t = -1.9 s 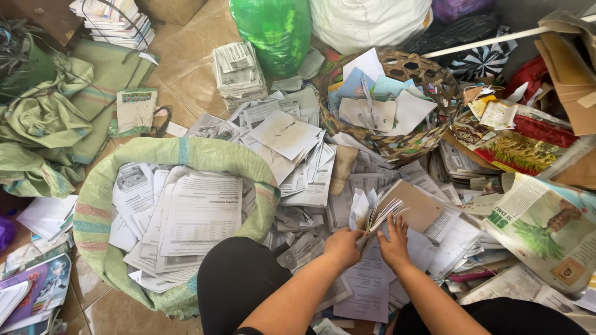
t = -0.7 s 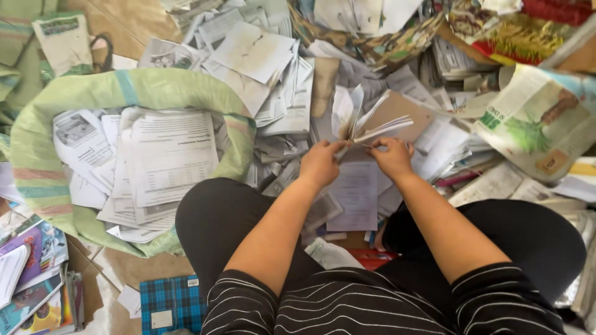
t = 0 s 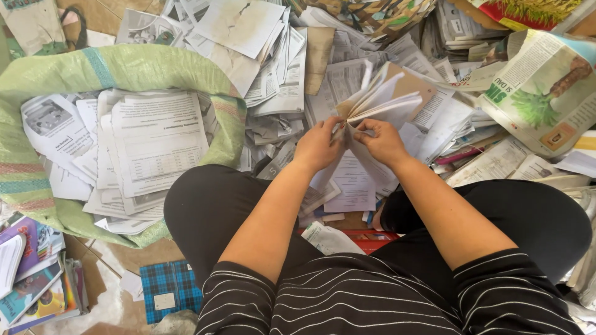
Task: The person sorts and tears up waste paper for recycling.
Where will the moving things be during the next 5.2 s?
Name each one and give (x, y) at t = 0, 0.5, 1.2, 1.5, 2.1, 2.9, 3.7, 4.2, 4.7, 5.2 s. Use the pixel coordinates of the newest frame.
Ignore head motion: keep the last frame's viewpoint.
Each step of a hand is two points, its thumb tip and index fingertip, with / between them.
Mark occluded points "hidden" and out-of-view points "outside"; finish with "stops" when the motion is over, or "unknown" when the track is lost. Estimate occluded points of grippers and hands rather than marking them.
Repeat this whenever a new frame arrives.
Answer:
stained white notebook without cover: (361, 119) (351, 120) (359, 133) (354, 137) (351, 158) (351, 163) (354, 164) (354, 162) stops
left hand: (338, 140)/(341, 119) (335, 142)/(342, 129) (343, 150)/(346, 139) (345, 150)/(347, 141) (350, 148)/(349, 140) (348, 148)/(348, 141) (351, 147)/(351, 138) (351, 145)/(350, 139) (347, 148)/(352, 139) (353, 146)/(350, 139)
right hand: (355, 135)/(356, 135) (358, 139)/(356, 130) (351, 146)/(357, 141) stops

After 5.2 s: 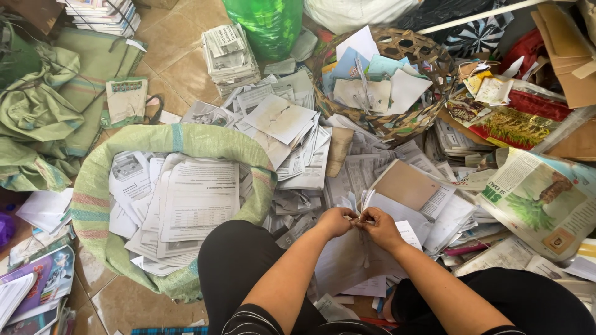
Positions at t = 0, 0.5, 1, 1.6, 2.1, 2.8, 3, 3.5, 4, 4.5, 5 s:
stained white notebook without cover: (359, 234) (359, 233) (344, 181) (350, 185) (378, 194) (358, 225) (358, 217) (346, 220) (351, 225) stops
left hand: (357, 223)/(355, 218) (358, 222)/(357, 216) (329, 193)/(331, 183) (333, 198)/(331, 190) (346, 215)/(340, 195) (354, 224)/(330, 209) (352, 219)/(340, 212) (349, 225)/(344, 221) (357, 228)/(352, 222) (356, 225)/(352, 220) (359, 223)/(355, 215)
right hand: (357, 224)/(363, 222) (359, 225)/(364, 223) (379, 205)/(383, 197) (402, 195)/(398, 194) (393, 207)/(392, 204) (373, 222)/(369, 216) (382, 211)/(384, 210) (356, 231)/(361, 212) (357, 221)/(359, 222) (363, 220)/(367, 220) (371, 215)/(372, 217)

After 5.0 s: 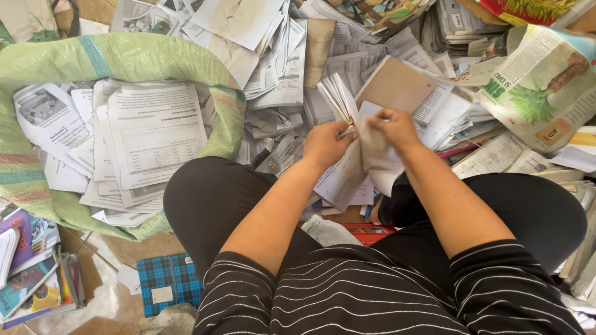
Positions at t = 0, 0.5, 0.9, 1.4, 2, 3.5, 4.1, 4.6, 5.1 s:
stained white notebook without cover: (346, 138) (334, 136) (335, 134) (322, 134) (332, 120) (324, 34) (360, 113) (353, 121) (351, 123)
flat bunch of yellow-stained notebook pages: (380, 154) (387, 124) (398, 123) (440, 116) (325, 61) hidden (247, 21) stops
left hand: (357, 134)/(351, 125) (341, 118)/(333, 116) (333, 118)/(327, 114) (308, 111)/(304, 109) (339, 131)/(335, 122) (357, 89)/(352, 66) (366, 139)/(362, 131) (359, 147)/(353, 143) (354, 147)/(349, 142)
right hand: (370, 121)/(371, 122) (403, 108)/(434, 95) (413, 108)/(413, 107) (473, 109)/(480, 106) (355, 50)/(345, 51) (157, 57)/(148, 33) (380, 100)/(374, 109) (368, 120)/(369, 125) (366, 122)/(366, 126)

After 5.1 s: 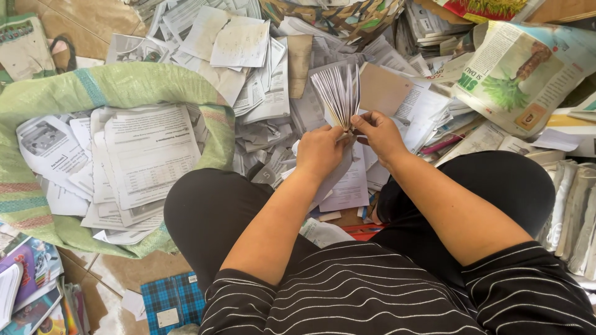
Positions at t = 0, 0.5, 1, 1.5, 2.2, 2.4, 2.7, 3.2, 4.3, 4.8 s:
stained white notebook without cover: (341, 119) (338, 118) (335, 121) (333, 123) (346, 134) (342, 146) (342, 145) (329, 172) (323, 145) (318, 141)
crumpled bunch of brown-stained notebook pages: hidden hidden hidden hidden hidden hidden hidden hidden (359, 129) (369, 102)
left hand: (346, 140)/(341, 136) (343, 142)/(338, 140) (341, 142)/(334, 139) (337, 143)/(332, 137) (337, 148)/(333, 144) (338, 154)/(335, 148) (339, 157)/(336, 149) (335, 151)/(334, 149) (303, 120)/(306, 121) (290, 113)/(297, 115)
right hand: (355, 117)/(356, 121) (355, 126)/(374, 98) (351, 129)/(356, 119) (354, 134)/(351, 119) (344, 150)/(351, 148) (343, 155)/(346, 149) (343, 154)/(344, 151) (343, 151)/(347, 150) (367, 129)/(370, 127) (382, 117)/(388, 105)

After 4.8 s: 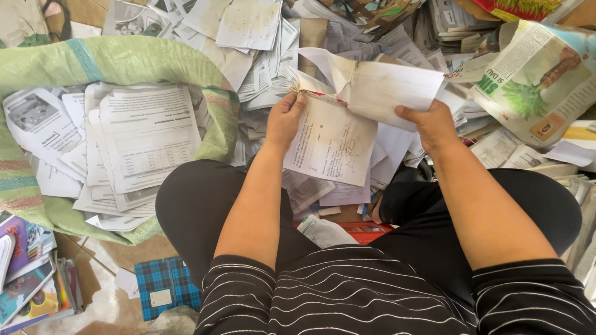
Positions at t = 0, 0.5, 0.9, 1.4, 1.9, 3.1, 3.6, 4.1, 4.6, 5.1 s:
stained white notebook without cover: (332, 128) (339, 96) (342, 131) (331, 132) (325, 124) (329, 139) (332, 136) (332, 113) (330, 119) (327, 122)
crumpled bunch of brown-stained notebook pages: (389, 91) (376, 90) (377, 129) (378, 100) (377, 110) (393, 139) (401, 137) (373, 146) (387, 138) (376, 151)
left hand: (305, 96)/(311, 99) (338, 124)/(334, 122) (344, 129)/(339, 130) (304, 100)/(303, 102) (308, 97)/(308, 97) (320, 102)/(318, 102) (318, 100)/(317, 102) (326, 103)/(319, 102) (325, 104)/(317, 105) (317, 100)/(307, 104)
right hand: (401, 107)/(409, 95) (369, 118)/(390, 84) (363, 126)/(374, 122) (385, 103)/(390, 102) (405, 101)/(421, 95) (365, 123)/(374, 125) (370, 117)/(377, 116) (376, 117)/(382, 108) (362, 131)/(360, 120) (362, 130)/(361, 123)

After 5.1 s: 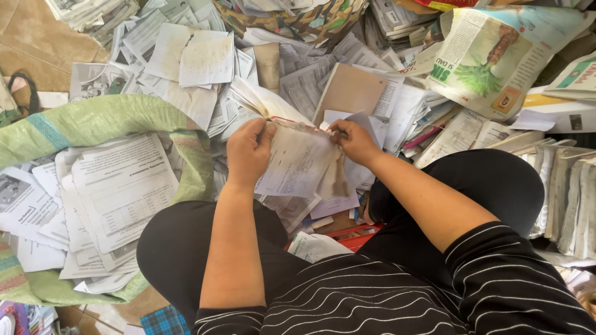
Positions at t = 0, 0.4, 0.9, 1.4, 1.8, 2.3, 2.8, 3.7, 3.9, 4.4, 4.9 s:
stained white notebook without cover: (293, 140) (302, 136) (310, 106) (307, 117) (321, 85) (326, 162) (315, 147) (299, 151) (290, 145) (271, 166) (271, 166)
crumpled bunch of brown-stained notebook pages: (349, 156) (352, 158) (358, 137) (346, 173) (364, 114) (345, 122) (343, 110) (370, 122) (365, 107) (320, 116) (314, 125)
left hand: (273, 124)/(266, 129) (308, 136)/(300, 137) (307, 144)/(310, 138) (295, 141)/(298, 132) (296, 137)/(293, 134) (329, 172)/(315, 151) (324, 153)/(310, 150) (302, 139)/(284, 142) (303, 136)/(283, 139) (300, 129)/(316, 124) (289, 128)/(301, 117)
right hand: (332, 139)/(329, 132) (338, 142)/(336, 138) (342, 115)/(348, 96) (338, 139)/(333, 149) (368, 96)/(369, 92) (337, 168)/(335, 157) (326, 144)/(333, 146) (379, 97)/(381, 102) (373, 82)/(378, 88) (364, 117)/(365, 116) (352, 112)/(323, 123)

